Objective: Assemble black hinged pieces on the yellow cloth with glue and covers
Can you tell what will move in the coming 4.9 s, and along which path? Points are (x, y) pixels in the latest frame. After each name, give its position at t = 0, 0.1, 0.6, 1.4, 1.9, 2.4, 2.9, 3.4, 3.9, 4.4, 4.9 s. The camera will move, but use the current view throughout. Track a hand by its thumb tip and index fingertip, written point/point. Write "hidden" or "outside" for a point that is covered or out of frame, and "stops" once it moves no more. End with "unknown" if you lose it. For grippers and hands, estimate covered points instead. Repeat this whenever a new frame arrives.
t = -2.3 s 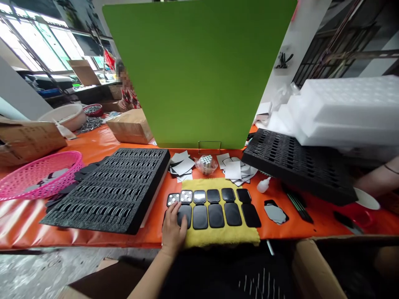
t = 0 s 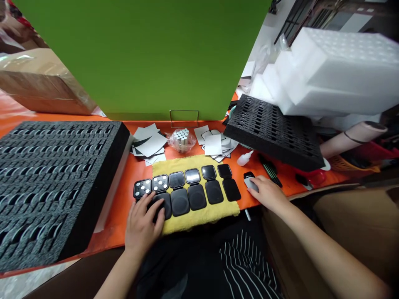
black square cover: (251, 180) (251, 181) (254, 182) (180, 218) (160, 186) stops
left hand: (162, 211)/(163, 200) (162, 211)/(163, 201) (188, 214)/(190, 203) (173, 223)/(174, 224) (170, 208)/(172, 204) (169, 207)/(171, 203) (169, 207)/(171, 204) (169, 208)/(170, 204) (169, 208)/(170, 204) (169, 208)/(169, 206) (155, 212)/(158, 213)
right hand: (250, 188)/(249, 181) (252, 187)/(249, 182) (263, 180)/(259, 177) (182, 209)/(188, 207) (158, 182)/(165, 183) (158, 181)/(165, 182) (158, 181)/(164, 181) (159, 181)/(165, 180) (157, 182)/(165, 178) (170, 194)/(159, 193) (158, 206)/(162, 208)

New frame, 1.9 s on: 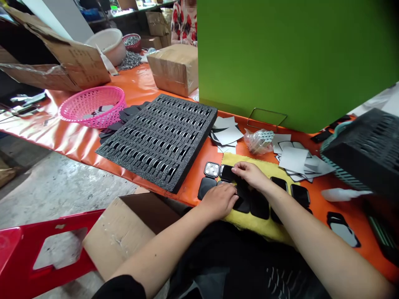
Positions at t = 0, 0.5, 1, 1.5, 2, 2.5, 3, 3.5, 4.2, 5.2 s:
black square cover: hidden hidden hidden hidden hidden hidden (229, 193) (212, 169) stops
left hand: (238, 198)/(238, 194) (237, 196)/(237, 193) (237, 196)/(237, 193) (236, 196)/(236, 194) (236, 196)/(237, 194) (236, 196)/(235, 195) (227, 193)/(228, 195) (208, 187)/(211, 186) stops
right hand: (233, 169)/(235, 172) (231, 168)/(234, 171) (230, 168)/(233, 170) (229, 168)/(233, 170) (227, 168)/(233, 168) (237, 184)/(226, 178) (233, 190)/(232, 193) (217, 166)/(220, 170) stops

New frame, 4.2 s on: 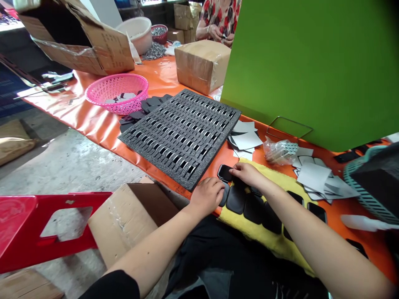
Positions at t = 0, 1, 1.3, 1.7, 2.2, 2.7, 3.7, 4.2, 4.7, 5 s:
black hinged piece: (317, 218) (317, 218) (317, 218) (317, 218) (317, 218) (317, 218) (317, 218) (317, 218) (317, 218) (339, 236)
left hand: (223, 190)/(226, 189) (223, 190)/(226, 188) (223, 190)/(226, 189) (223, 191)/(226, 188) (225, 192)/(229, 189) (232, 200)/(238, 195) (234, 202)/(239, 195) (233, 202)/(240, 196) (231, 191)/(227, 175) (232, 192)/(228, 174)
right hand: (230, 171)/(235, 174) (229, 170)/(234, 175) (229, 167)/(235, 168) (226, 181)/(219, 176) (246, 210)/(238, 198) (240, 202)/(237, 185) (245, 241)/(237, 230) (303, 232)/(293, 219) (324, 233)/(333, 224) (318, 231)/(335, 224)

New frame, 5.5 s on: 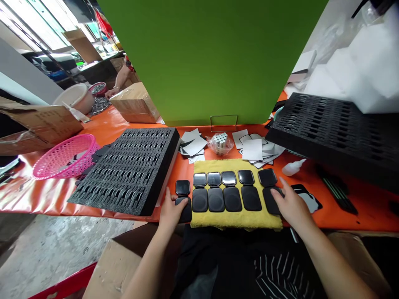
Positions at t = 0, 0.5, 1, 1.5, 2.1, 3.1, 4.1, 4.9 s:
black hinged piece: (183, 200) (193, 192) (189, 189) (191, 187) (177, 192) (177, 192) (185, 187) (187, 183)
black hinged piece: (215, 192) (215, 192) (215, 192) (215, 192) (215, 192) hidden (275, 187) (219, 199)
black hinged piece: (231, 191) (231, 191) (231, 191) (231, 191) (229, 188) (212, 196) (219, 192) (220, 183)
black hinged piece: (249, 190) (249, 190) (248, 188) (253, 194) (206, 187) (205, 184) (211, 179) (213, 172)
black hinged piece: (271, 190) (211, 198) (207, 193) (209, 188) (193, 181) (193, 181) (197, 175) (200, 171)
black square cover: (183, 188) (189, 185) (184, 183) (184, 183) (169, 189) (170, 190) (179, 185) (180, 181)
left hand: (187, 198)/(172, 187) (194, 197)/(199, 191) (203, 199)/(199, 189) (201, 190)/(202, 184) (201, 196)/(199, 187) (191, 193)/(203, 191) (200, 189)/(202, 183) (193, 181)/(205, 175)
right hand: (273, 189)/(281, 178) (214, 199)/(216, 198) (238, 194)/(242, 189) (250, 189)/(255, 193) (223, 195)/(225, 192) (207, 202)/(207, 214) (285, 177)/(281, 178) (226, 210)/(226, 200)

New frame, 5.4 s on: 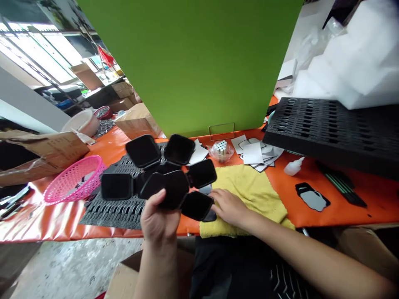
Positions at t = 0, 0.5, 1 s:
black hinged piece: (131, 186) (137, 190) (166, 172)
black hinged piece: (188, 180) (188, 177) (206, 159)
black hinged piece: (173, 164) (173, 164) (192, 151)
black hinged piece: (150, 164) (154, 166) (177, 154)
black square cover: (117, 186) (123, 191) (156, 173)
left hand: (164, 191)/(163, 178) (167, 187)/(166, 174) (190, 166)/(196, 159)
right hand: (211, 207)/(209, 198) (212, 201)/(217, 190) (210, 217)/(203, 213)

